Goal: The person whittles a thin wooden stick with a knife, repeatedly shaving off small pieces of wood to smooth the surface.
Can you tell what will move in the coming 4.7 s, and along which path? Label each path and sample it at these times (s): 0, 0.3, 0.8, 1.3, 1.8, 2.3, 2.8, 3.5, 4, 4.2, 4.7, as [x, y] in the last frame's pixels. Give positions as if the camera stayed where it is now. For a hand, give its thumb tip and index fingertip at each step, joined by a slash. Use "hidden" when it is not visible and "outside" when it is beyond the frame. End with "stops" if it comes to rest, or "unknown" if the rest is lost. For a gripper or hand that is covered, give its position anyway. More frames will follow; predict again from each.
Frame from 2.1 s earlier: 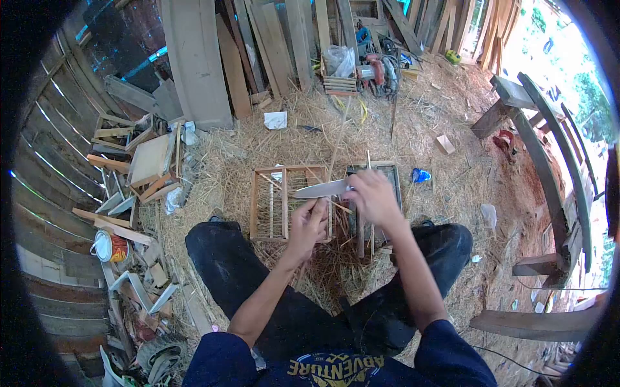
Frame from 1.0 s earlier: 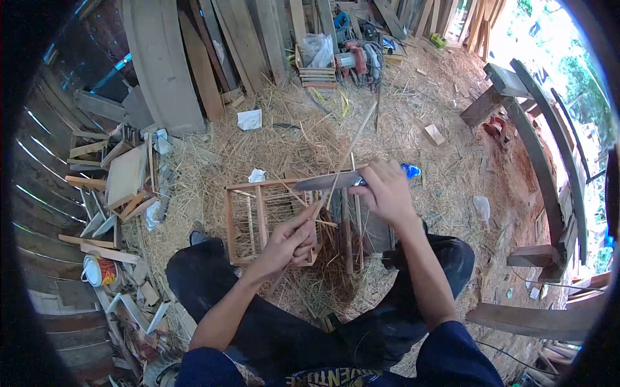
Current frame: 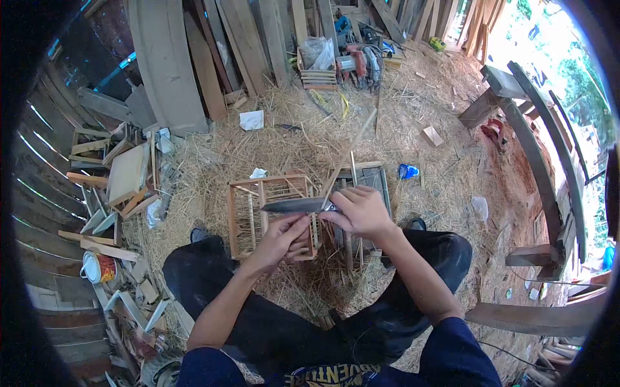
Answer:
steel knife with dark handle: [306, 205] [336, 199] [346, 201] [369, 171] [359, 194] [419, 131] [310, 215] [422, 137] [306, 231] [296, 225] [297, 221]
thin wooden stick: [320, 197] [317, 218] [279, 206] [316, 212] [287, 207] [285, 214] [285, 211] [312, 217] [305, 204] [314, 197] [313, 204]
left hand: [306, 220]/[315, 223] [298, 241]/[308, 225] [271, 228]/[274, 209] [304, 233]/[313, 215] [279, 227]/[283, 210] [275, 234]/[281, 216] [281, 230]/[288, 223] [303, 240]/[307, 221] [295, 231]/[297, 204] [301, 229]/[304, 203] [299, 232]/[304, 238]
right hand: [322, 213]/[340, 204] [353, 206]/[369, 196] [357, 213]/[372, 205] [375, 186]/[394, 183] [371, 205]/[385, 202] [421, 143]/[426, 148] [324, 226]/[340, 219] [426, 153]/[430, 159] [326, 241]/[340, 228] [316, 236]/[329, 220] [315, 235]/[327, 217]

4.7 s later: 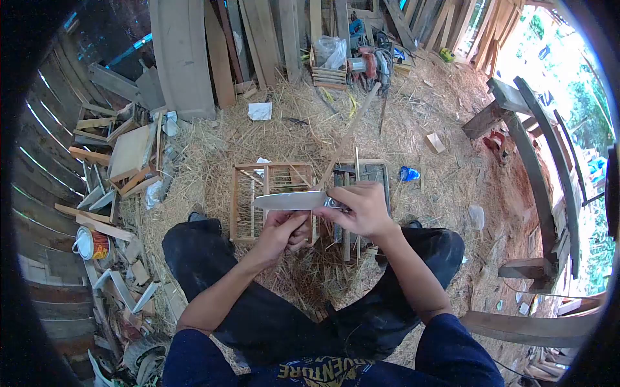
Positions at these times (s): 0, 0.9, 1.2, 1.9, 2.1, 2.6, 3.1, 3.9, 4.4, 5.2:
steel knife with dark handle: [303, 200] [367, 174] [314, 212] [386, 157] [328, 204] [363, 169] [371, 150] [309, 200] [423, 139] [296, 186]
thin wooden stick: [320, 186] [308, 208] [316, 214] [317, 216] [314, 211] [303, 204] [296, 188] [310, 190] [297, 206] [302, 195]
left hand: [304, 212]/[309, 218] [297, 223]/[305, 208] [306, 225]/[313, 213] [306, 227]/[313, 214] [302, 226]/[309, 214] [291, 219]/[298, 206] [290, 204]/[292, 185] [302, 212]/[308, 204] [291, 224]/[294, 207] [300, 206]/[304, 200]
right hand: [320, 216]/[333, 199] [374, 187]/[391, 189] [342, 208]/[360, 204] [390, 168]/[407, 176] [346, 207]/[366, 207] [370, 183]/[383, 184] [374, 166]/[382, 172] [322, 212]/[342, 211] [425, 149]/[431, 163] [311, 200]/[328, 196]

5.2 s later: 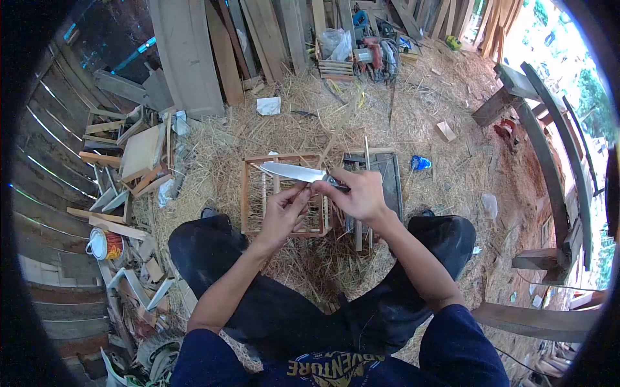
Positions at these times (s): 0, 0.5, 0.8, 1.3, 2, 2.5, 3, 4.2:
steel knife with dark handle: [304, 174] [309, 186] [339, 171] [403, 156] [363, 138] [378, 142] [403, 125] [315, 185]
thin wooden stick: [310, 184] [317, 181] [318, 183] [296, 193] [308, 192] [308, 203] [316, 197] [316, 182]
left hand: [309, 194]/[313, 189] [312, 199]/[320, 200] [316, 195]/[320, 181] [291, 207]/[294, 194] [307, 199]/[311, 185] [305, 213]/[310, 202] [310, 212]/[314, 197] [312, 198]/[315, 191]
right hand: [319, 188]/[336, 184] [323, 196]/[341, 187] [350, 180]/[366, 172] [409, 167]/[421, 172] [368, 153]/[386, 159] [384, 155]/[399, 161] [400, 142]/[409, 153] [331, 195]/[339, 181]

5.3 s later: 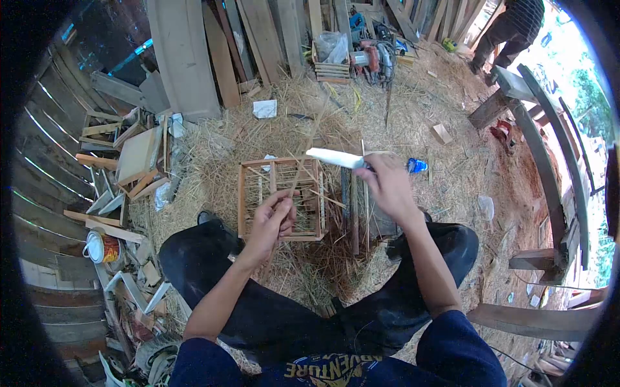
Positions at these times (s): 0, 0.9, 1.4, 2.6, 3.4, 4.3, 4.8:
steel knife with dark handle: [345, 160] [311, 189] [325, 190] [307, 197] [397, 127] [299, 189] [308, 193]
thin wooden stick: [291, 192] [313, 187] [320, 188] [314, 183] [278, 182] [304, 183] [306, 192]
left hand: [289, 200]/[298, 192] [308, 196]/[317, 194] [314, 208]/[317, 189] [305, 206]/[308, 187] [275, 198]/[279, 183] [302, 194]/[308, 197] [305, 201]/[307, 204]
right hand: [360, 171]/[367, 162] [331, 196]/[332, 183] [348, 187]/[354, 176] [327, 201]/[332, 189] [410, 143]/[413, 145] [320, 194]/[321, 181] [325, 196]/[331, 182]

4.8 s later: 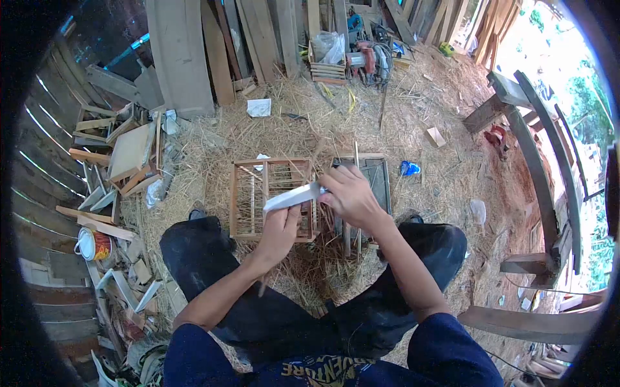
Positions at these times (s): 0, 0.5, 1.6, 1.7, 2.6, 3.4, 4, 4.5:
steel knife with dark handle: [301, 194] [347, 150] [314, 158] [406, 123] [287, 188] [330, 181] [312, 177] [320, 174]
thin wooden stick: [299, 193] [279, 199] [298, 191] [325, 227] [294, 189] [275, 200] [299, 202] [300, 213]
left hand: [298, 203]/[300, 206] [275, 206]/[281, 217] [300, 199]/[303, 210] [321, 228]/[319, 235] [294, 192]/[293, 210] [272, 198]/[276, 216] [297, 201]/[295, 220] [300, 212]/[296, 230]
right hand: [318, 199]/[324, 184] [366, 159]/[369, 156] [336, 168]/[335, 163] [409, 136]/[409, 134] [310, 192]/[311, 184] [349, 190]/[354, 182] [334, 186]/[338, 180] [341, 185]/[348, 181]

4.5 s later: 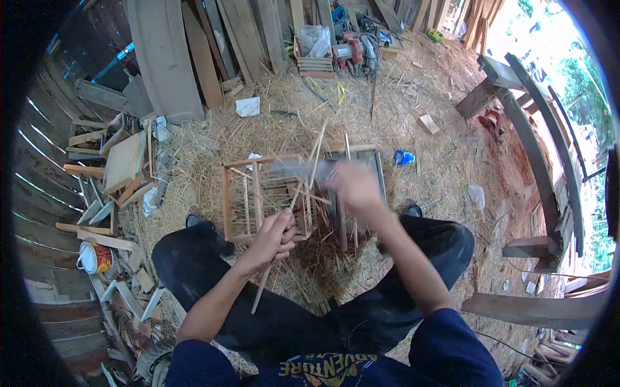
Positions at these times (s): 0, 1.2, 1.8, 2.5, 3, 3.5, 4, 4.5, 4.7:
steel knife with dark handle: [308, 170] [332, 148] [307, 158] [272, 197] [401, 107] [305, 170] [284, 200] [378, 109] [324, 143]
thin wooden stick: [290, 212] [284, 194] [274, 191] [285, 194] [295, 222] [274, 201] [286, 198] [270, 202] [272, 197]
left hand: [289, 211]/[287, 230] [284, 195]/[286, 212] [275, 191]/[281, 204] [281, 202]/[287, 203] [292, 227]/[294, 229] [271, 202]/[276, 218] [286, 203]/[293, 210] [270, 208]/[277, 223] [271, 199]/[277, 216]
right hand: [330, 181]/[337, 176] [347, 164]/[355, 167] [323, 174]/[330, 179] [289, 206]/[300, 191] [402, 121]/[407, 127] [319, 182]/[330, 180] [298, 206]/[307, 196] [381, 127]/[386, 131] [334, 156]/[342, 149]

